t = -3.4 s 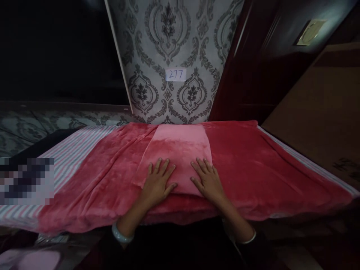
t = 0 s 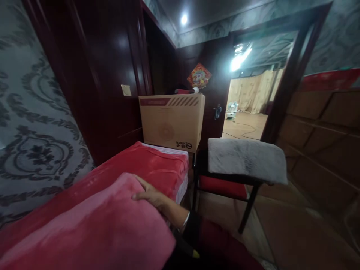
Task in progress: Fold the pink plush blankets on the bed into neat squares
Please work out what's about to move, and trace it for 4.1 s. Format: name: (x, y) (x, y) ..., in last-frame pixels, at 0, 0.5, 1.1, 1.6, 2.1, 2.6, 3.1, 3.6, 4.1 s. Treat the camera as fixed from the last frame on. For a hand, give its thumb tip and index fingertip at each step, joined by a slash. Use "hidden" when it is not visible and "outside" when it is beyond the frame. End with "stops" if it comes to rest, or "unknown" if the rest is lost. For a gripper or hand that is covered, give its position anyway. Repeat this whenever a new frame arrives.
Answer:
folded light pink plush blanket: (96, 229) (210, 155) (251, 149) (253, 148) (250, 150) stops
right hand: (131, 204)/(128, 174) (237, 136)/(230, 121) (272, 138)/(268, 133) (273, 136)/(268, 130) (250, 131)/(247, 129) (251, 135)/(247, 133) (251, 135)/(247, 132) (232, 133)/(226, 130) (261, 135)/(256, 135)

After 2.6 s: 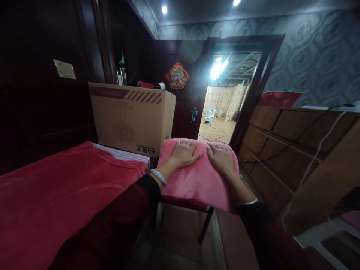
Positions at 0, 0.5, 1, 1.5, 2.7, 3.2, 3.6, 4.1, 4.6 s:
left hand: (202, 154)/(198, 145) (189, 152)/(183, 142) (194, 154)/(191, 143) (195, 156)/(193, 144) (190, 149)/(186, 139) (192, 153)/(189, 142) (199, 224)/(211, 207) (141, 269)/(158, 253) outside
right hand: (209, 148)/(207, 144) (209, 148)/(207, 144) (188, 144)/(184, 140) (219, 148)/(216, 147) (201, 143)/(201, 138) (202, 146)/(202, 143) (202, 147)/(201, 143) (203, 177)/(198, 158) outside

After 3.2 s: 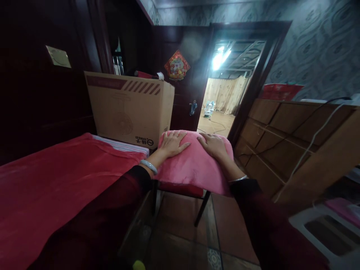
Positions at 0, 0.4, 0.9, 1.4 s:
left hand: (189, 143)/(186, 133) (193, 206)/(205, 192) (141, 242)/(156, 229) outside/(115, 267)
right hand: (198, 137)/(199, 134) (198, 137)/(198, 134) (198, 165)/(195, 148) (160, 250)/(148, 256)

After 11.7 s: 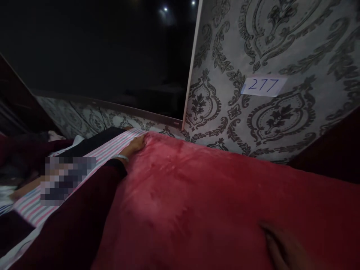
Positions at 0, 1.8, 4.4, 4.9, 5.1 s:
large coral-red plush blanket: (247, 214) (196, 211) (234, 214) (233, 213) (243, 215)
left hand: (145, 142)/(144, 136) (165, 219)/(173, 195) (195, 232)/(196, 222) unknown

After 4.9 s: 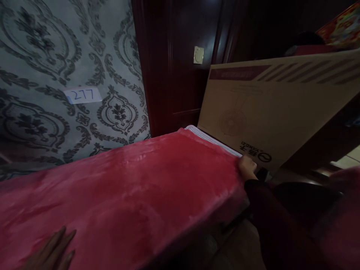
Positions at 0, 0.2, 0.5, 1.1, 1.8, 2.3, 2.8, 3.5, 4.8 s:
large coral-red plush blanket: (107, 206) (114, 200) (120, 191) (131, 185) (132, 188) (132, 188) (131, 188) (131, 185) (129, 205)
right hand: (242, 161)/(240, 161) (231, 152)/(230, 150) (207, 137)/(204, 135) (192, 134)/(192, 131) (190, 134)/(190, 132) (198, 140)/(199, 138) (224, 150)/(226, 152) (241, 160)/(242, 163) (220, 165)/(224, 158)

